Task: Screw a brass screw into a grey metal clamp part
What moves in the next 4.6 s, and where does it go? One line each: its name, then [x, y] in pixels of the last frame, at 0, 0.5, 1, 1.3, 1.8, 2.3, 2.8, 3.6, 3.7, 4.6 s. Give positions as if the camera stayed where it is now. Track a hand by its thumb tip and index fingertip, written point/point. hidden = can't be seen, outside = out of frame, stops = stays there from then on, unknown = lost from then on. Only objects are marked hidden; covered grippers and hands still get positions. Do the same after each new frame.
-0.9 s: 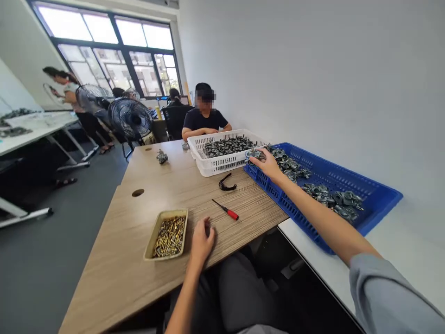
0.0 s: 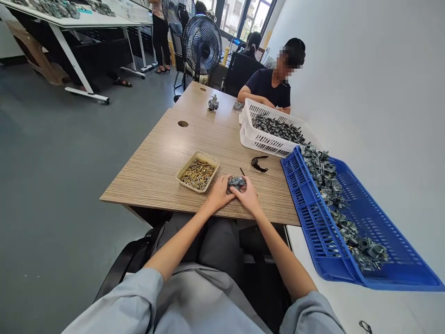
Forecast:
left hand: [234, 192]/[234, 176] [232, 186]/[232, 176] [241, 185]/[244, 179] [244, 185]/[248, 183] [244, 215]/[253, 212] [246, 190]/[246, 176] [240, 197]/[242, 179] [195, 174]/[200, 174] [196, 175]/[200, 173] [196, 175]/[197, 174]
right hand: [231, 187]/[240, 176] [253, 193]/[254, 184] [256, 194]/[254, 190] [256, 196]/[254, 191] [255, 196]/[252, 186] [257, 199]/[253, 191] [254, 199]/[252, 192] stops

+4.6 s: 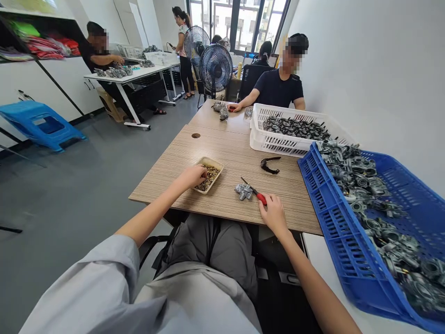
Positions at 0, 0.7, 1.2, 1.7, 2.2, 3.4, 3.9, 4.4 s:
red-handled screwdriver: [255, 192] [255, 192] [255, 192] [255, 192] [255, 192] [258, 193] [276, 187] [275, 193]
brass screw: hidden [205, 162] hidden hidden hidden hidden [249, 189] [249, 190]
left hand: [203, 178]/[204, 178] [207, 168]/[205, 168] [242, 193]/[240, 193] [242, 192]/[240, 193] [242, 193]/[240, 194] [248, 192]/[249, 185] [245, 192]/[242, 176] [244, 192]/[243, 182]
right hand: [261, 201]/[259, 196] [261, 201]/[259, 195] [261, 201]/[259, 195] [261, 201]/[259, 195] [261, 201]/[259, 195] [259, 199]/[260, 196] [283, 191]/[280, 187] [287, 200]/[276, 195]

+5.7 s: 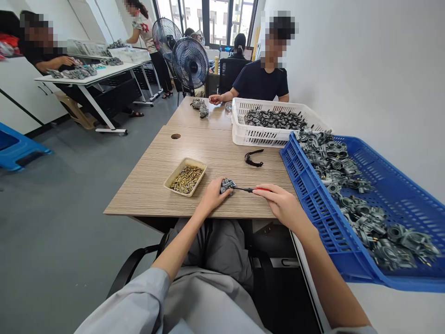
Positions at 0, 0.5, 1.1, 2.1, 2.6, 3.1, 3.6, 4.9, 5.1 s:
right hand: [267, 196]/[250, 192] [269, 197]/[251, 193] [265, 196]/[250, 191] [256, 197]/[257, 195] stops

